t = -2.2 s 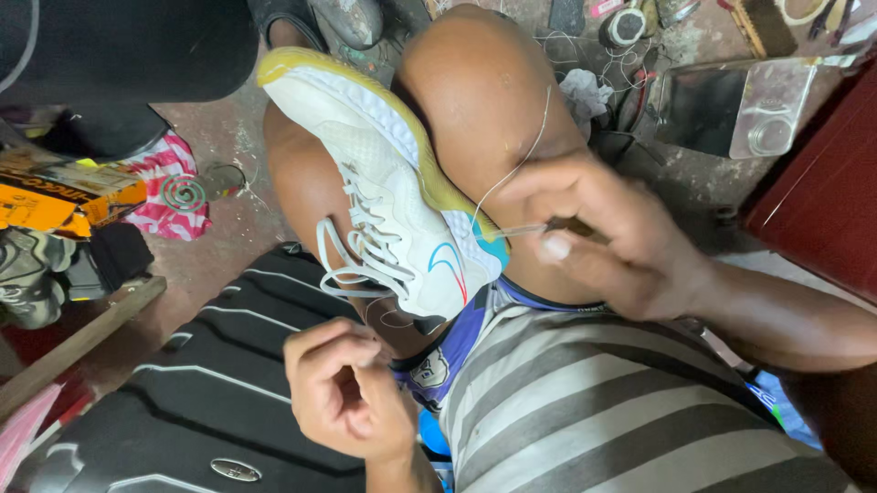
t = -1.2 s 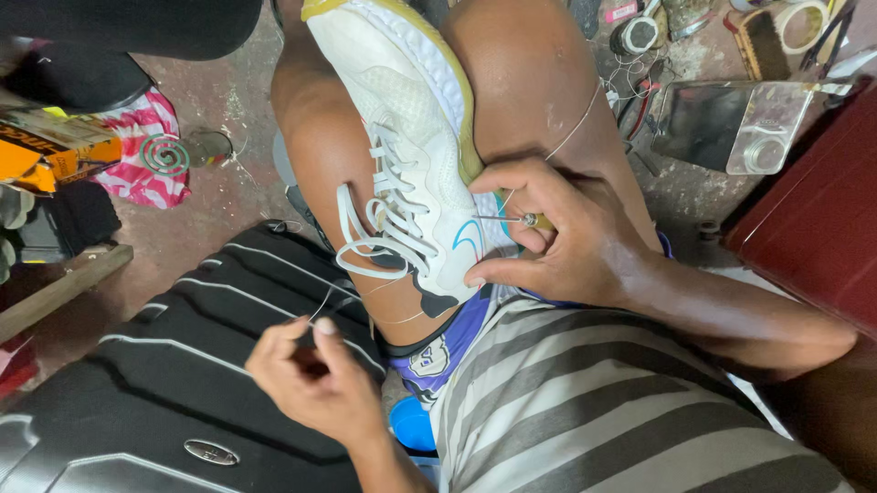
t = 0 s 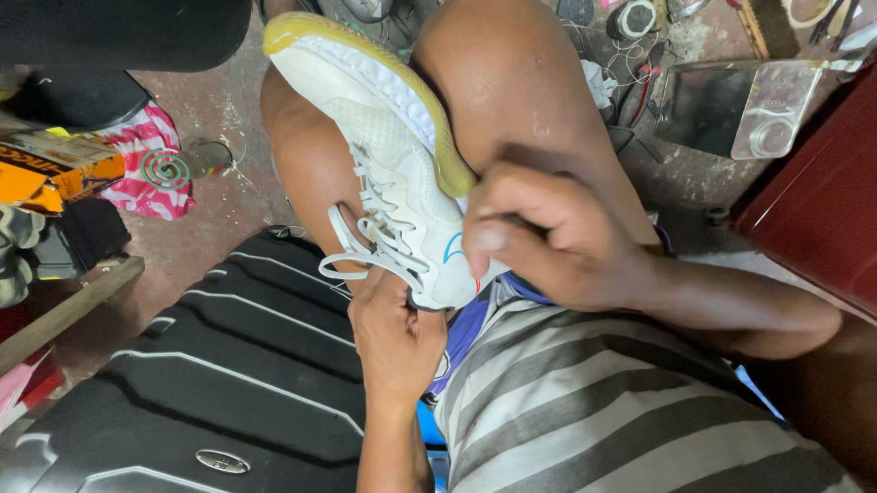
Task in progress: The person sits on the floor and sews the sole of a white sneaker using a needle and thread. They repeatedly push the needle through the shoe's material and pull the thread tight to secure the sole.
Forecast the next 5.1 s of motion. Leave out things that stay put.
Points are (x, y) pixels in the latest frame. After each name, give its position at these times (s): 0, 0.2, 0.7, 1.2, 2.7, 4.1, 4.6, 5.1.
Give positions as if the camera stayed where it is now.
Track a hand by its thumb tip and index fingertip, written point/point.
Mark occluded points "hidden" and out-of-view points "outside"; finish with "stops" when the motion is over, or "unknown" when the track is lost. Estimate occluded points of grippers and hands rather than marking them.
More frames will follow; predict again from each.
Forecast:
white sneaker with gum sole: (393, 164) (388, 169) (391, 160) (402, 169) (398, 184) (409, 181) stops
sewing awl with wooden handle: (521, 223) (485, 229) (508, 204) (591, 239) (488, 166) (602, 134) (565, 251) (560, 240)
white sewing thread: hidden hidden hidden (557, 165) hidden (573, 229) hidden hidden
left hand: (436, 281)/(429, 270) (436, 280)/(424, 286) (480, 291)/(432, 260) (468, 283)/(458, 258) (473, 267)/(447, 239) (465, 281)/(457, 268) (464, 281)/(451, 265) (469, 282)/(461, 272)
right hand: (472, 236)/(488, 244) (436, 228)/(461, 237) (463, 208)/(477, 218) (558, 243)/(531, 216) (461, 176)/(469, 190) (623, 163)/(591, 162) (545, 252)/(517, 232) (545, 273)/(516, 235)

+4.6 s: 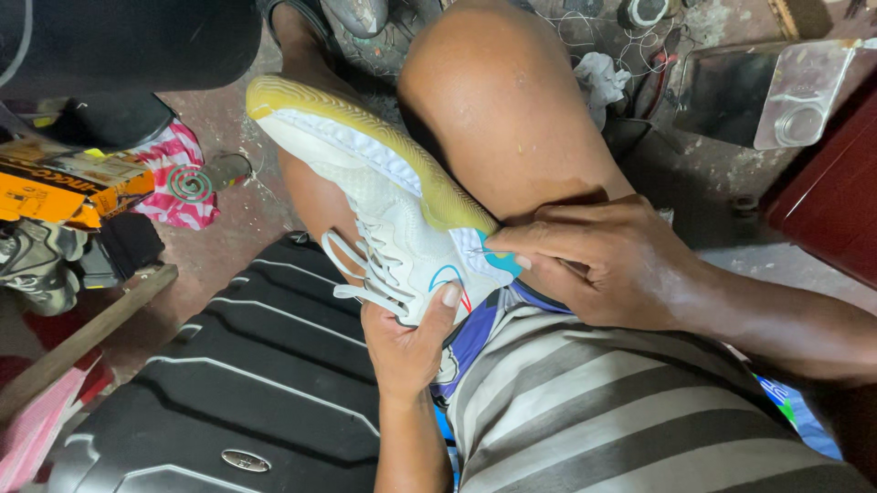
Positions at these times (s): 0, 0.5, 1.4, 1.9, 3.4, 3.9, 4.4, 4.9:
white sneaker with gum sole: (392, 199) (392, 195) (411, 181) (423, 188) (406, 200) (403, 191) (400, 194) (396, 198)
sewing awl with wooden handle: (548, 257) (542, 246) (529, 225) (555, 213) (506, 236) (512, 227) (520, 225) (528, 223)
white sewing thread: hidden hidden (387, 321) (436, 322) (556, 272) (553, 267) (550, 264) (532, 254)
left hand: (453, 288)/(440, 272) (458, 288)/(450, 278) (321, 358)/(337, 358) (415, 351)/(402, 350) (446, 289)/(453, 273) (440, 281)/(450, 291) (439, 285)/(450, 289) (436, 288)/(450, 289)
right hand: (528, 258)/(498, 240) (530, 279)/(501, 242) (500, 237)/(501, 225) (521, 235)/(519, 216) (503, 263)/(524, 218) (507, 248)/(549, 213) (547, 237)/(528, 232) (514, 254)/(569, 197)

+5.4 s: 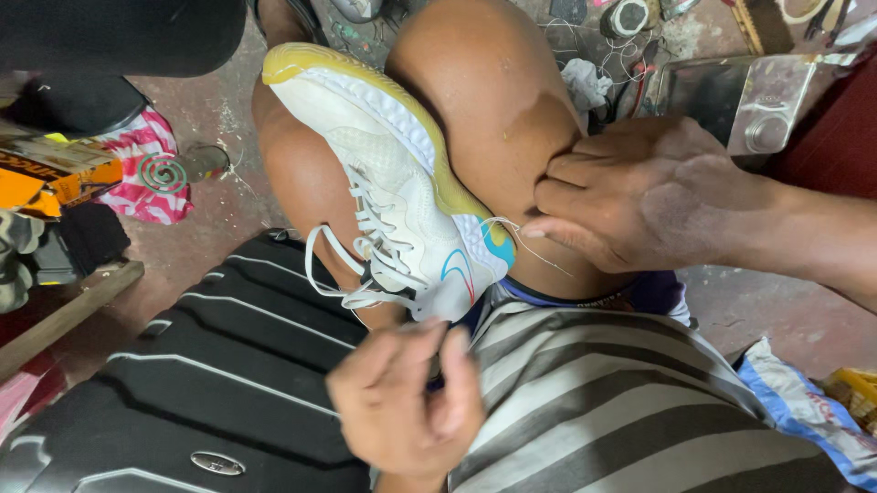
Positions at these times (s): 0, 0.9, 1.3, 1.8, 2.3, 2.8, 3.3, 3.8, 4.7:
sewing awl with wooden handle: (536, 219) (560, 237) (570, 246) (557, 249) (546, 252) (548, 242) (514, 232) (505, 225) (502, 223)
white sewing thread: (521, 238) (507, 238) (503, 260) (531, 154) (533, 157) (521, 155) (518, 150) (513, 144) (537, 157)
left hand: (447, 327)/(427, 323) (466, 269)/(455, 216) (521, 267)/(502, 163) (532, 273)/(488, 169) (528, 257)/(472, 157) (411, 320)/(404, 288) (396, 333)/(396, 336) (352, 347)/(346, 358) (426, 290)/(414, 321)
right hand: (533, 236)/(572, 208) (535, 248)/(530, 234) (523, 263)/(520, 245) (601, 94)/(622, 62) (554, 257)/(524, 190) (533, 287)/(491, 198) (464, 298)/(457, 191) (461, 292)/(457, 191) (505, 271)/(496, 206)

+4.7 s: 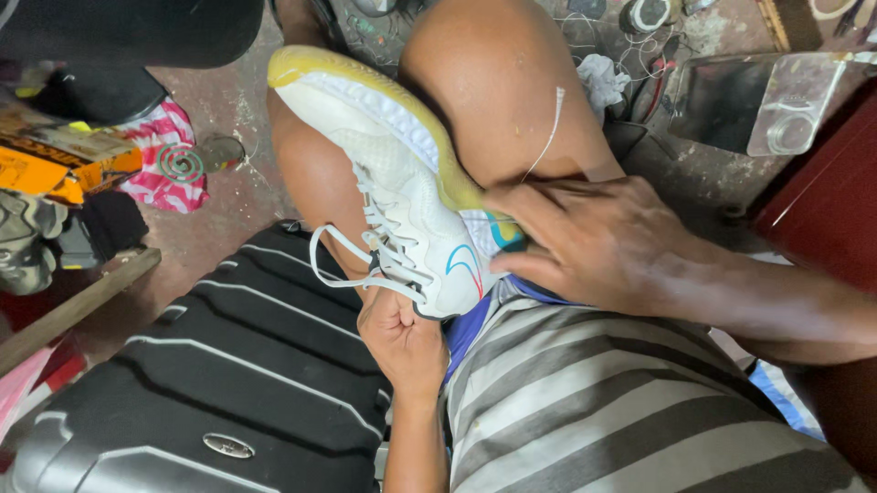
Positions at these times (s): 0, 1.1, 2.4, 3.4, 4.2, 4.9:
white sneaker with gum sole: (400, 181) (399, 182) (402, 191) (402, 183) (423, 185) (403, 188)
sewing awl with wooden handle: (504, 219) (492, 229) hidden hidden (543, 171) (522, 212)
white sewing thread: (541, 153) hidden (548, 182) (548, 182) (406, 324) (490, 240)
left hand: (427, 285)/(415, 315) (444, 288)/(435, 280) (454, 289)/(445, 256) (461, 275)/(456, 264) (398, 354)/(362, 326) (412, 300)/(432, 291)
right hand: (506, 268)/(499, 202) (449, 223)/(470, 227) (533, 253)/(504, 228) (505, 250)/(487, 221) (522, 201)/(518, 191) (496, 231)/(498, 219)

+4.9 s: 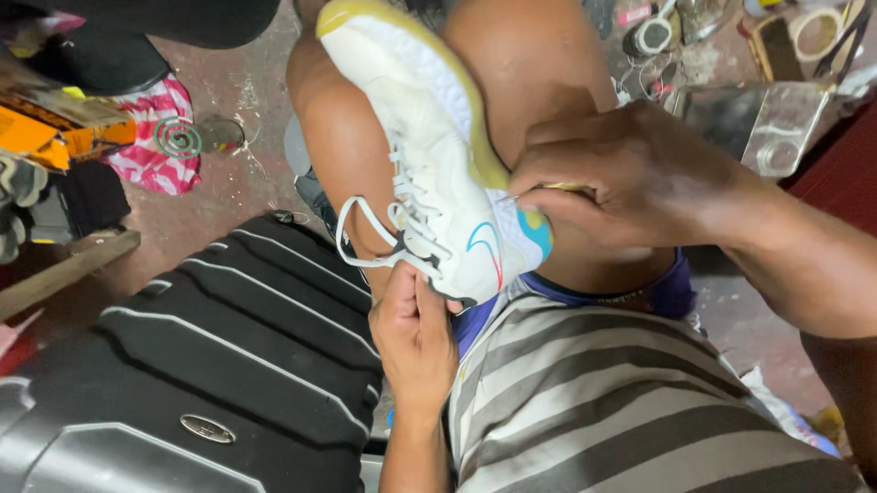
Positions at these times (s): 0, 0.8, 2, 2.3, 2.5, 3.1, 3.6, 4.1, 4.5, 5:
white sneaker with gum sole: (438, 157) (447, 166) (433, 160) (443, 155) (450, 147) (461, 147) (444, 156) stops
sewing awl with wooden handle: (555, 188) hidden (610, 188) (618, 199) (589, 208) (638, 220) (608, 231) (596, 233) (589, 234) (629, 177)
white sewing thread: (516, 219) (626, 122) (560, 162) (580, 152) (587, 207) (583, 215) (559, 235) (571, 154) (592, 141) (557, 163)
left hand: (429, 277)/(448, 271) (475, 258)/(477, 244) (434, 312)/(398, 302) (546, 224)/(542, 209) (504, 213)/(502, 198) (506, 237)/(513, 194) (558, 256)/(519, 151) (586, 257)/(503, 146) (584, 252)/(499, 142) (415, 306)/(398, 284)
right hand: (528, 206)/(531, 194) (547, 210)/(542, 203) (585, 220)/(632, 183) (574, 230)/(604, 190) (565, 247)/(559, 178) (602, 240)/(605, 224) (581, 255)/(580, 239) (613, 128)/(631, 113) (615, 242)/(589, 192) (621, 208)/(589, 142)

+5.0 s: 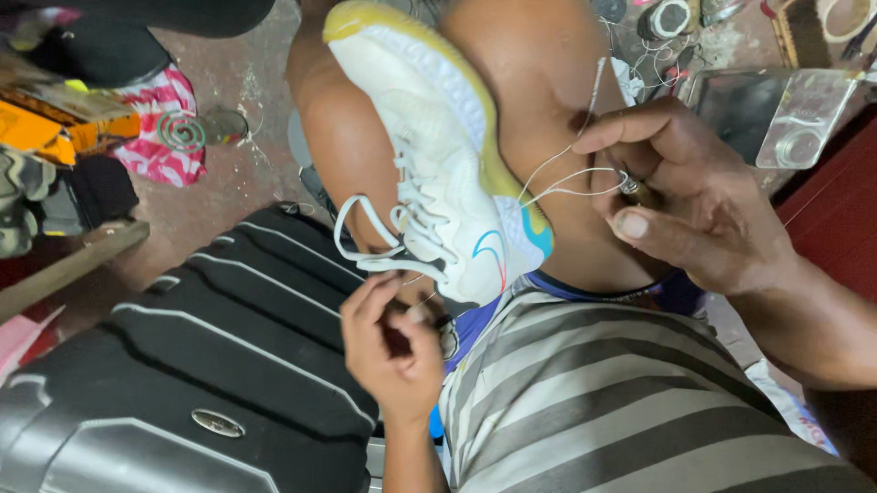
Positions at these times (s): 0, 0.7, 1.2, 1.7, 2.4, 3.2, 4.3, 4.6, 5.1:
white sneaker with gum sole: (441, 157) (454, 149) (448, 148) (450, 163) (448, 162) (441, 145) (454, 160) (450, 160) (457, 148)
sewing awl with wooden handle: (629, 185) (564, 208) (558, 208) (578, 223) (615, 200) (531, 198) hidden hidden hidden
white sewing thread: (555, 167) (594, 125) (396, 305) (576, 133) (553, 210) hidden (628, 150) stops
left hand: (409, 306)/(393, 283) (434, 278)/(418, 268) (348, 336)/(350, 378) (457, 282)/(446, 278) (456, 277)/(435, 295) (457, 289)/(446, 282) (492, 270)/(480, 241) (495, 269)/(487, 249) (501, 260)/(491, 241)
right hand: (620, 217)/(589, 147) (502, 266)/(516, 166) (496, 271)/(510, 174) (544, 273)/(544, 137) (570, 223)/(582, 209) (491, 197)/(504, 202) (581, 226)/(549, 201) (575, 239)/(544, 201) (563, 230)/(524, 182)

